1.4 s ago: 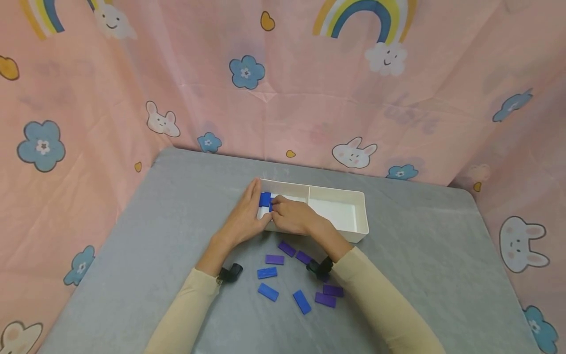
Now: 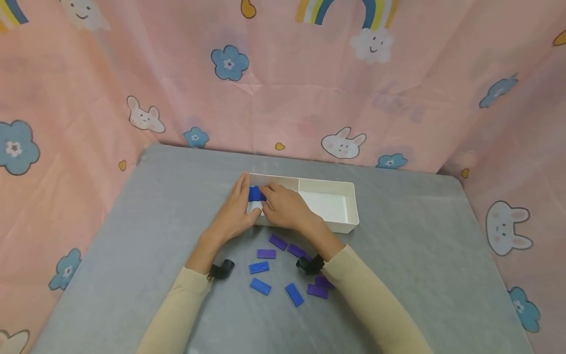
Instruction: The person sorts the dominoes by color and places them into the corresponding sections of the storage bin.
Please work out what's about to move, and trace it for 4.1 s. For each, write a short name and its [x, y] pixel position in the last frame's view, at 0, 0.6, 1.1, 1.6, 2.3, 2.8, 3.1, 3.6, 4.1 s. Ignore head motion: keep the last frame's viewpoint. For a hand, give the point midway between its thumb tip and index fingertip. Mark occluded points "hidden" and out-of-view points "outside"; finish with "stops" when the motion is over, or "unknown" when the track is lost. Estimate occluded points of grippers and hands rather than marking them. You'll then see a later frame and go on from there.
right hand: [270, 194] [278, 216] [272, 203] [269, 197] [274, 223] [261, 263] [261, 271] [268, 271] [270, 274]

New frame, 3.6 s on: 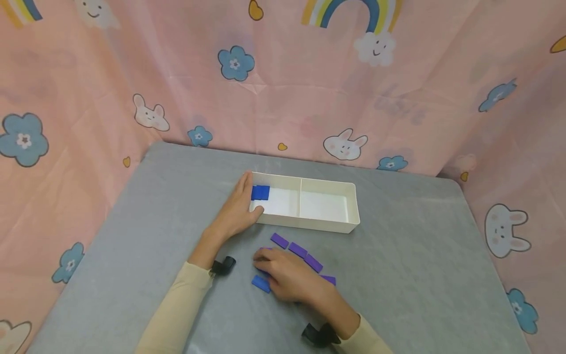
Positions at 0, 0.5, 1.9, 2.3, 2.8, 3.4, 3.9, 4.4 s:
blue domino: [262, 270] [266, 272] [273, 245] [271, 237] [273, 222] [275, 205] stops
right hand: [269, 269] [271, 271] [277, 245] [277, 236] [279, 222] [280, 205] [281, 200] [281, 199]

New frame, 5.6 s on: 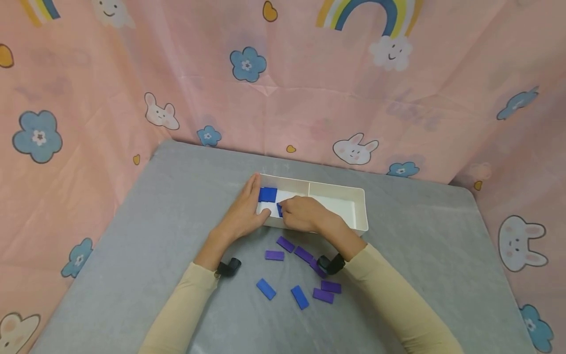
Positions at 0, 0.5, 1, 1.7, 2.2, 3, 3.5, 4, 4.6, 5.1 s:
blue domino: [280, 209] [278, 205] [279, 198] stops
right hand: [293, 215] [288, 211] [286, 207] [286, 204] [281, 194] [282, 221] [291, 258] [300, 297] [303, 300] [299, 298]

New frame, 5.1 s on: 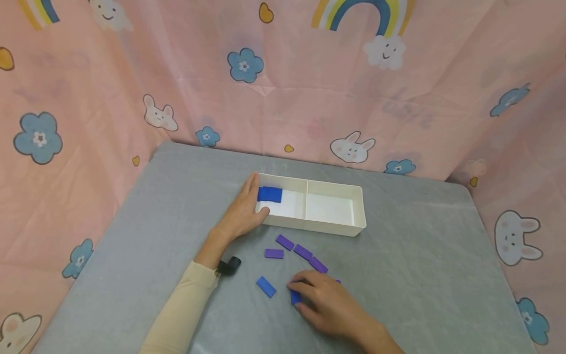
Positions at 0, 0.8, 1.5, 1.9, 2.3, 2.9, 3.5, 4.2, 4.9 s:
blue domino: [296, 296] [295, 267] [289, 242] [286, 234] [290, 218] [289, 205] [286, 203] [284, 202] hidden
right hand: [299, 295] [300, 266] [293, 241] [292, 233] [295, 219] [293, 206] [291, 205] [288, 203] [288, 211]

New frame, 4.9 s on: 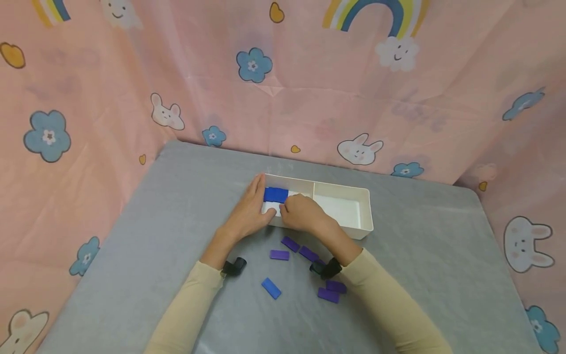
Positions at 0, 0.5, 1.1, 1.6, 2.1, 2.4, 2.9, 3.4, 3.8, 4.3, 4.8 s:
right hand: [294, 212] [292, 210] [294, 215] [294, 209] [291, 207] [292, 206] [289, 200] [284, 216] [283, 233] [278, 257] [272, 281]

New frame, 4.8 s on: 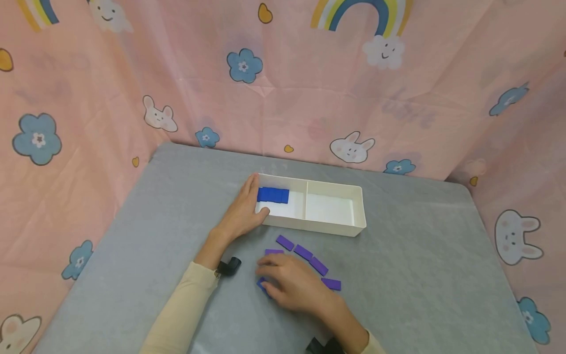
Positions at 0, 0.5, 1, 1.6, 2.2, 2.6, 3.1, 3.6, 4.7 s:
blue domino: [264, 286] [268, 289] [267, 288] [267, 289] [266, 292] [264, 291] [262, 287] [268, 269] [281, 235]
right hand: [267, 279] [269, 291] [272, 292] [273, 291] [271, 290] [269, 290] [268, 283] [273, 268] [286, 234]

